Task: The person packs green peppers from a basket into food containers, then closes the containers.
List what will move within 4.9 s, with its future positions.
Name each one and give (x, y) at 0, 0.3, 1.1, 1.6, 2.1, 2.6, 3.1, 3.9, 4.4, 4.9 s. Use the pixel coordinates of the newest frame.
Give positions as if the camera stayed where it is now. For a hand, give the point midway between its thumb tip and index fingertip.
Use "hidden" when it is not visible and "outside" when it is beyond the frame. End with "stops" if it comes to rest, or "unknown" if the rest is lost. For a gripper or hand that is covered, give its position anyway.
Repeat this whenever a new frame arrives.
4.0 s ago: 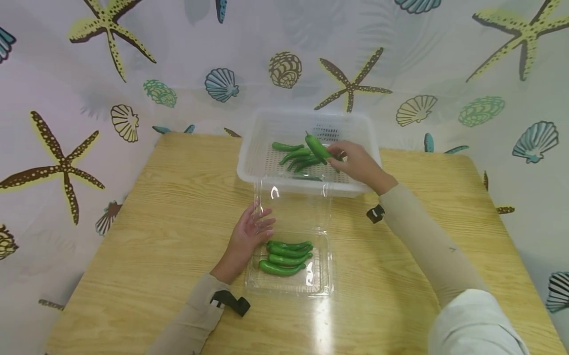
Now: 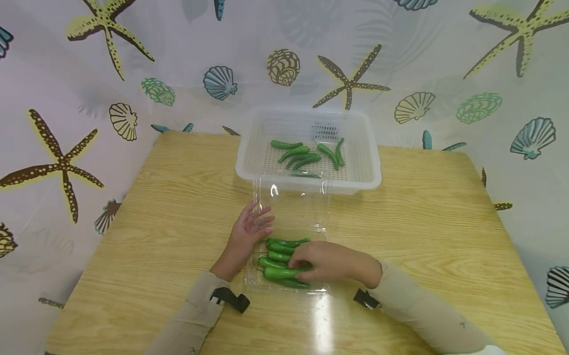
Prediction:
right hand: (295, 270) (292, 268) (291, 268) (292, 268) (291, 268) (288, 267) (297, 224) (312, 163) (316, 156) (314, 168)

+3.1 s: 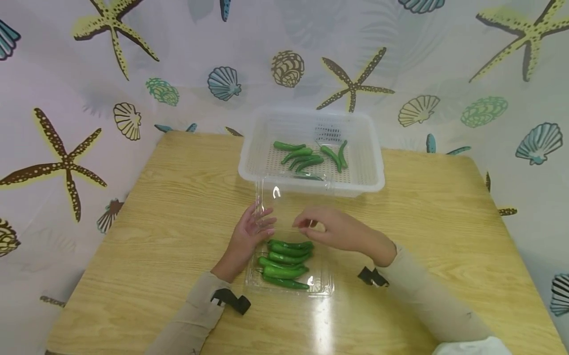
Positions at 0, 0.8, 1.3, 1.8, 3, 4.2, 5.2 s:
right hand: (299, 226) (315, 165) (319, 158) (317, 170) (317, 175) (316, 175) (317, 170)

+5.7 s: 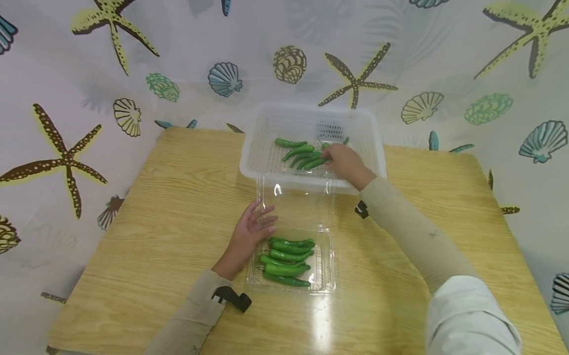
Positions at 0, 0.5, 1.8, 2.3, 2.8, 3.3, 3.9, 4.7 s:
single green pepper: (313, 165) (316, 165) (320, 145) (316, 147) (305, 185) (295, 223) (291, 236) (287, 238)
right hand: (324, 162) (326, 163) (331, 149) (329, 154) (317, 190) (308, 225) (304, 236) (301, 236)

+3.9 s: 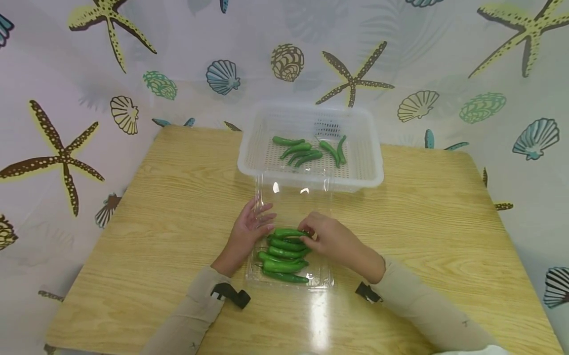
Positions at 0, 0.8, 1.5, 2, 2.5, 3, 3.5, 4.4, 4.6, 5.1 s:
right hand: (302, 233) (299, 233) (298, 232) (299, 227) (313, 194) (322, 171) (325, 156) (318, 153) (316, 155) (311, 158)

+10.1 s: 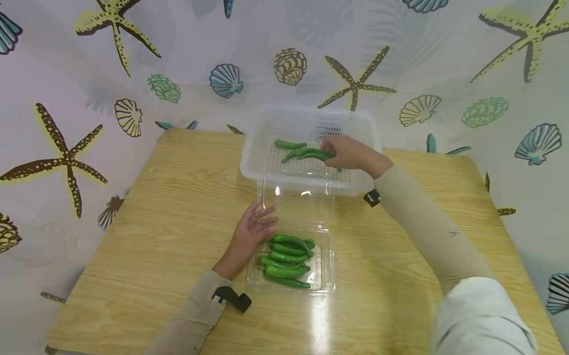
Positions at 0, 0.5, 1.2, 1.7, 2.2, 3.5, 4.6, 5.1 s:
bunch of slender green peppers: (314, 154) (323, 151) (319, 157) (299, 201) (291, 233) (283, 250) stops
right hand: (323, 159) (331, 156) (327, 162) (308, 201) (300, 230) (295, 247) stops

